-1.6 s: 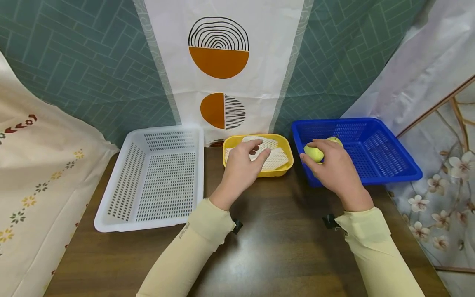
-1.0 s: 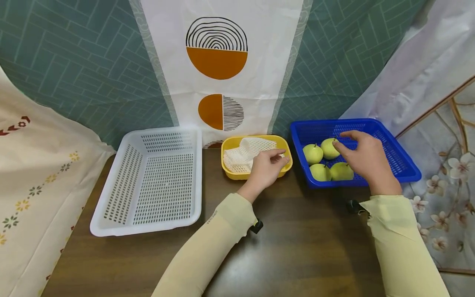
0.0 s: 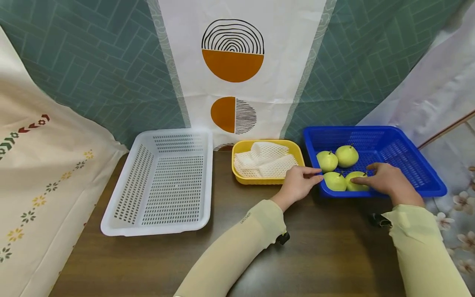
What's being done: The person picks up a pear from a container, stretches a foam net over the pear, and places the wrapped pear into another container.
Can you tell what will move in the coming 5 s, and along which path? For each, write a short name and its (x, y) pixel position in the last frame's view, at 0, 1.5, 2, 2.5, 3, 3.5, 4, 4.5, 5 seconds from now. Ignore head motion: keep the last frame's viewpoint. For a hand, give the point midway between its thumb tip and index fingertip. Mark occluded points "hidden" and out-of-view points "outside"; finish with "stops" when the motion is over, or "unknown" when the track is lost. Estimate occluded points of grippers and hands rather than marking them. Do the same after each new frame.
yellow-green pear: (357, 181) (357, 177) (364, 174) (362, 164) (347, 159) (321, 164) (302, 176) (290, 186) (280, 193)
left hand: (321, 174) (321, 175) (321, 175) (321, 175) (316, 169) (288, 159) (281, 173) (278, 182) (272, 193)
right hand: (360, 173) (355, 179) (362, 173) (358, 162) (342, 156) (314, 162) (297, 175) (286, 186) (274, 194)

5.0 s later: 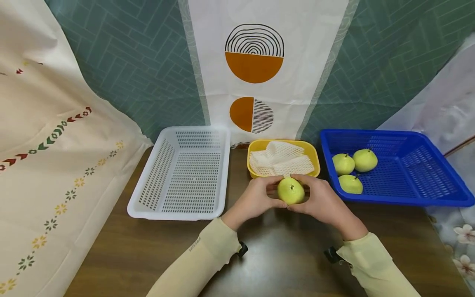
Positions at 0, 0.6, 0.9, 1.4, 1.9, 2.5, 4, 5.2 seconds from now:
yellow-green pear: (291, 191) (287, 197) (287, 199) (291, 201) stops
left hand: (285, 191) (283, 198) (283, 200) (287, 202) (287, 202) (288, 202) (258, 171) (257, 170)
right hand: (286, 192) (284, 198) (285, 200) (289, 202) (289, 203) (289, 203) (297, 173) (293, 163)

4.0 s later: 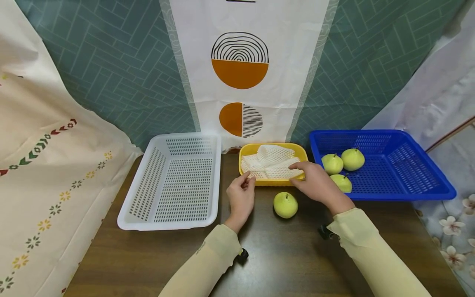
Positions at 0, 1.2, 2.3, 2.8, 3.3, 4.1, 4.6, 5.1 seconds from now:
white foam net sleeve: (283, 170) (283, 170) (283, 170) (277, 168) (276, 169) (276, 167) (279, 165) (275, 156)
left hand: (250, 175) (249, 174) (249, 174) (249, 174) (249, 175) (249, 175) (251, 174) (261, 168)
right hand: (288, 175) (284, 165) (282, 172) (277, 176) (282, 177) (284, 168) (287, 161) (285, 155)

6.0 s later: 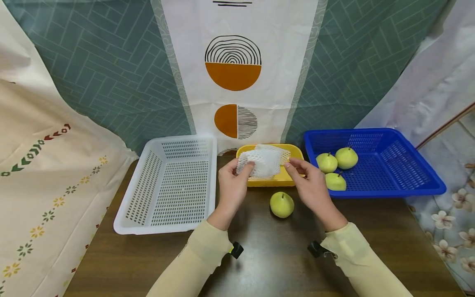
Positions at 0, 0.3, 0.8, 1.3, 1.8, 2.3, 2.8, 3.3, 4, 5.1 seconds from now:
white foam net sleeve: (263, 163) (262, 168) (263, 172) (265, 174) (282, 190) (281, 191) (270, 185) (272, 178) (281, 183) (286, 197)
left hand: (251, 163) (256, 168) (258, 172) (255, 166) (269, 170) (266, 172) (262, 173) (259, 171) (269, 180) (272, 190)
right hand: (286, 162) (277, 168) (278, 166) (277, 169) (271, 171) (272, 175) (272, 171) (279, 169) (287, 181) (290, 194)

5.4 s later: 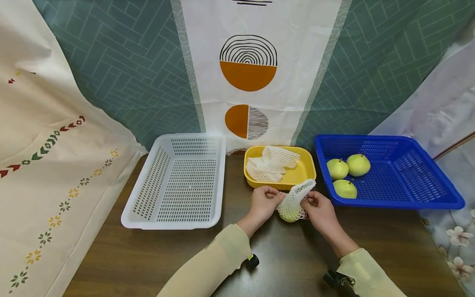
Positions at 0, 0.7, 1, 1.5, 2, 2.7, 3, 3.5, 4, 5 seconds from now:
yellow-green pear: (289, 210) (289, 210) (284, 211) (283, 210) (282, 210) (282, 207) (282, 207) (282, 208) (283, 208) (284, 198)
white foam net sleeve: (295, 201) (293, 200) (289, 198) (285, 198) (284, 199) (284, 197) (283, 197) (283, 200) (284, 201) (284, 192)
left hand: (280, 195) (280, 196) (279, 198) (274, 200) (272, 201) (282, 204) (281, 206) (279, 209) (282, 204) (278, 198)
right hand: (300, 198) (295, 202) (287, 206) (286, 207) (286, 210) (281, 206) (280, 208) (280, 208) (281, 206) (284, 199)

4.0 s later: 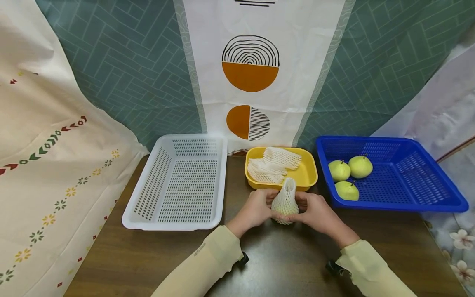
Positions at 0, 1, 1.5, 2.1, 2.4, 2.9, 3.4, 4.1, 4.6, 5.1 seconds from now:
yellow-green pear: (285, 210) (286, 200) (285, 180) (286, 177) (285, 175) (284, 168) (278, 165) (279, 166) (281, 162) (279, 161)
white foam net sleeve: (286, 202) (286, 193) (286, 172) (286, 170) (286, 168) (284, 162) (278, 160) stops
left hand: (283, 205) (280, 199) (273, 177) (274, 178) (273, 177) (273, 176) (271, 170) (269, 171) (266, 164) (264, 162)
right hand: (283, 207) (286, 200) (294, 179) (292, 175) (291, 175) (290, 172) (286, 171) (284, 169) (288, 166) (290, 167)

